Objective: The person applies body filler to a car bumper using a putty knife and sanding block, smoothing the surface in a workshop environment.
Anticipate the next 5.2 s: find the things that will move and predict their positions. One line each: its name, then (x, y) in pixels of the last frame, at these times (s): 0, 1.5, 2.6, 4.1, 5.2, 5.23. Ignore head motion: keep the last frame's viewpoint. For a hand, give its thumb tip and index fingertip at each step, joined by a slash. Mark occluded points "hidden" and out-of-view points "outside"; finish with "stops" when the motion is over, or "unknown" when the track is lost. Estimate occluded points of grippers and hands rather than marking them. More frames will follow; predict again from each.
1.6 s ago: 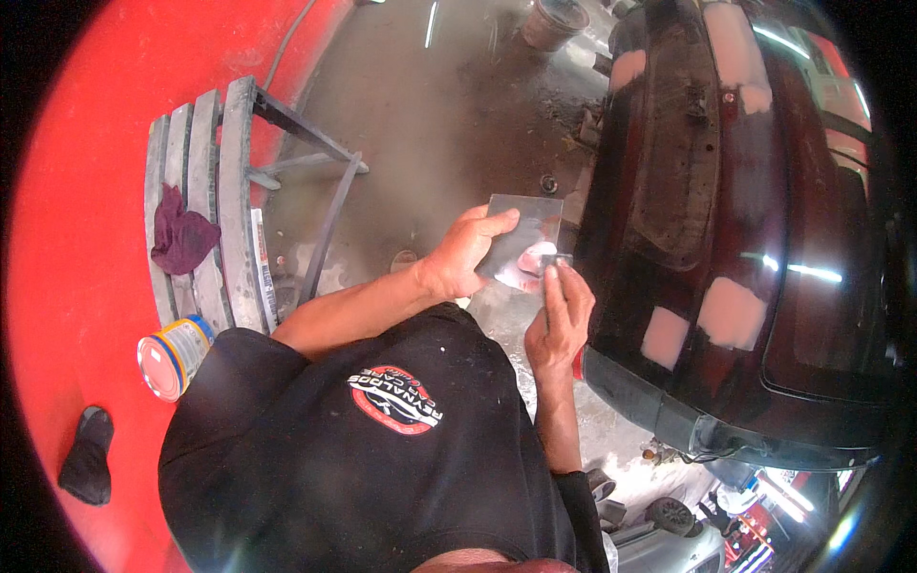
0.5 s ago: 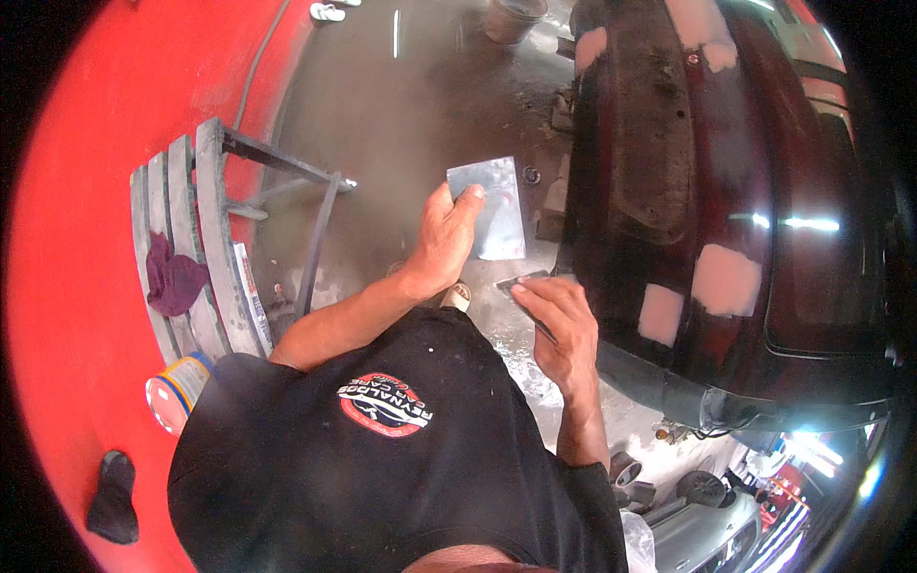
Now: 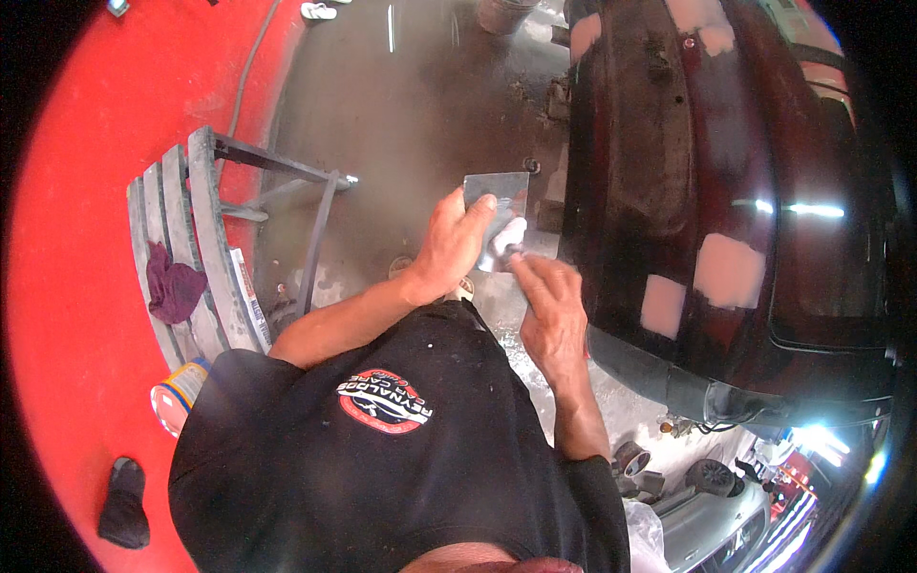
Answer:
metal mixing plate with pink filler: (497, 218) (499, 218) (450, 137) outside outside outside
flat metal filler spreader: (519, 261) (538, 250) (516, 166) outside outside outside
left hand: (490, 198)/(506, 195) (488, 188)/(511, 193) (432, 115)/(454, 112) outside outside outside
right hand: (537, 299)/(517, 262) (536, 289)/(512, 252) (521, 195)/(502, 156) outside outside outside

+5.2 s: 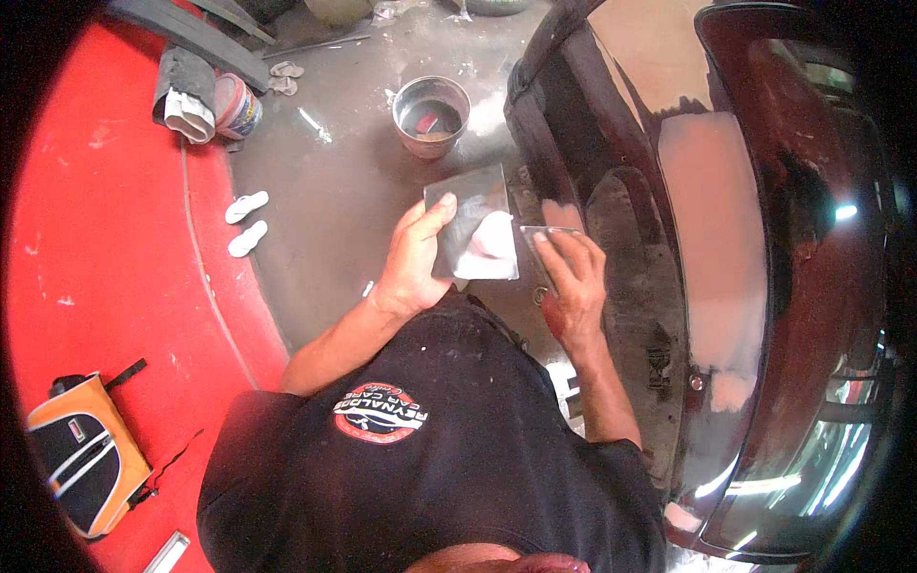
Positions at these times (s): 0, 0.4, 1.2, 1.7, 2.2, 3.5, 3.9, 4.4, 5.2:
metal mixing plate with pink filler: (474, 225) (522, 212) (487, 136) (504, 158) (506, 148) (536, 176) (531, 174) (510, 167) (495, 121)
flat metal filler spreader: (550, 254) (580, 229) (476, 168) (509, 191) (498, 198) (519, 226) (545, 206) (539, 209) (498, 164)
left hand: (455, 196)/(481, 190) (506, 172)/(530, 172) (479, 112)/(492, 118) (508, 133)/(525, 144) (513, 134)/(526, 143) (539, 158)/(542, 171) (540, 148)/(553, 164) (518, 133)/(536, 151) (495, 97)/(515, 105)
right hand: (548, 275)/(535, 240) (561, 268)/(552, 240) (459, 203)/(467, 148) (486, 220)/(501, 174) (478, 221)/(487, 177) (494, 248)/(516, 203) (519, 241)/(543, 197) (523, 241)/(525, 186) (485, 199)/(482, 145)

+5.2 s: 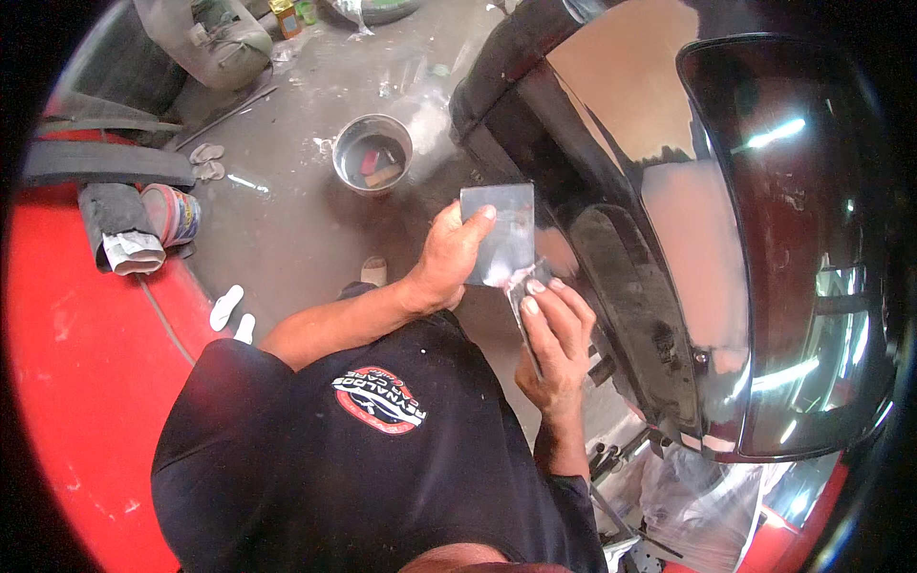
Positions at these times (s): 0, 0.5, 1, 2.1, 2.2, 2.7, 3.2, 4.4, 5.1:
metal mixing plate with pink filler: (499, 233) (478, 208) (441, 178) (494, 225) (483, 224) (467, 240) (509, 210) (663, 346) (625, 281)
flat metal filler spreader: (530, 307) (557, 283) (495, 284) (493, 278) (482, 290) (518, 277) (508, 311) (651, 417) (623, 394)
left hand: (493, 209)/(511, 206) (457, 181)/(484, 169) (431, 161)/(448, 154) (492, 219)/(500, 226) (482, 208)/(488, 207) (463, 208)/(477, 214) (506, 178)/(521, 188) (672, 332)/(678, 326) (637, 265)/(634, 259)
right hand: (524, 333)/(518, 303) (560, 310)/(547, 268) (480, 315)/(478, 278) (479, 302)/(479, 257) (469, 313)/(464, 271) (493, 296)/(509, 264) (509, 330)/(512, 307) (633, 425)/(660, 410) (629, 406)/(642, 401)

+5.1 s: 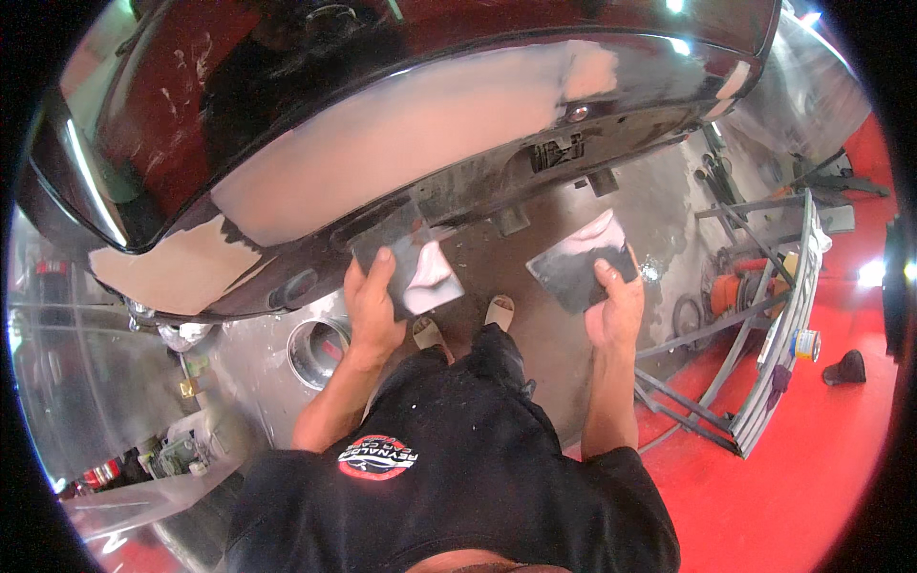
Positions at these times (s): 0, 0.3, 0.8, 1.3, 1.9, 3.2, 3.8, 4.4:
metal mixing plate with pink filler: (408, 259) (391, 291) (416, 292) (417, 289) (422, 290) (424, 290) (431, 288) (434, 285)
flat metal filler spreader: (582, 264) (604, 150) (587, 83) (575, 131) (585, 82) (586, 122) (608, 78) (608, 121)
left hand: (385, 248)/(388, 234) (370, 279)/(371, 266) (394, 280)/(400, 273) (396, 275)/(402, 271) (402, 277)/(404, 271) (403, 277)/(405, 271) (410, 276)/(413, 269) (415, 271)/(416, 267)
right hand: (601, 264)/(609, 232) (607, 170)/(612, 131) (590, 115)/(574, 65) (567, 153)/(550, 114) (587, 115)/(567, 63) (575, 147)/(570, 105) (605, 97)/(599, 55) (592, 132)/(596, 99)

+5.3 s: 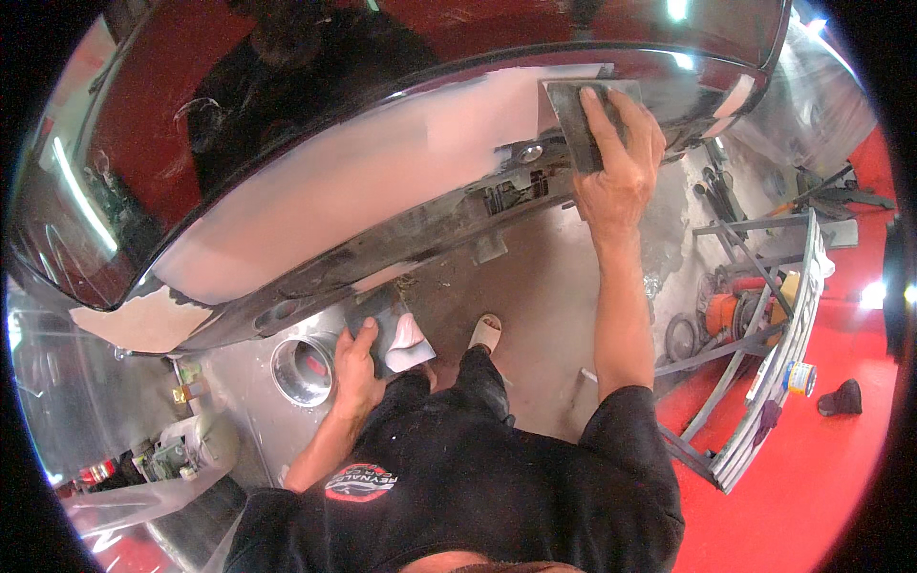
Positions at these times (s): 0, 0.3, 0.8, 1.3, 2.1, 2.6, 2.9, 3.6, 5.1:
metal mixing plate with pink filler: (391, 331) (393, 331) (394, 329) (385, 317) (507, 267) (554, 258) (509, 251) (472, 307) (467, 307)
flat metal filler spreader: (592, 120) (573, 113) (613, 135) (581, 150) (563, 335) (580, 309) (638, 253) (629, 105) (625, 155)
left hand: (371, 319)/(376, 310) (372, 320)/(377, 312) (374, 317)/(379, 308) (384, 330)/(364, 300) (488, 249)/(490, 236) (543, 256)/(545, 245) (481, 235)/(482, 218) (454, 290)/(457, 283) (449, 290)/(453, 281)
right hand: (580, 135)/(582, 96) (569, 135)/(560, 93) (606, 159)/(615, 115) (574, 170)/(574, 128) (544, 370)/(546, 332) (585, 337)/(578, 298) (620, 283)/(630, 242) (615, 128)/(618, 85) (600, 169)/(608, 137)

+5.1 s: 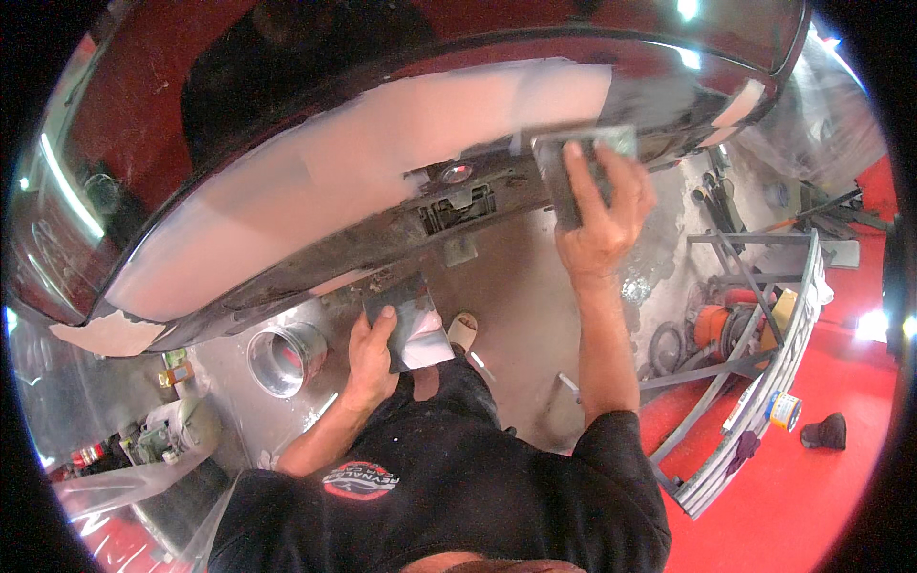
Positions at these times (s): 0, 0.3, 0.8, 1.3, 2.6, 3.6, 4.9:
metal mixing plate with pink filler: (408, 325) (413, 320) (412, 325) (421, 328) (427, 322) (428, 323) (437, 315)
flat metal filler spreader: (585, 170) (572, 115) (543, 175) (584, 110) (582, 133) (548, 182) (620, 147)
left hand: (389, 308)/(398, 296) (396, 306)/(407, 295) (395, 308)/(403, 299) (403, 309)/(413, 300) (413, 306)/(421, 297) (412, 307)/(417, 297) (420, 301)/(422, 291)
right hand: (554, 186)/(562, 149) (564, 140)/(556, 87) (535, 197)/(518, 166) (563, 130)/(567, 84) (574, 157)/(570, 110) (547, 203)/(543, 163) (614, 162)/(615, 127)

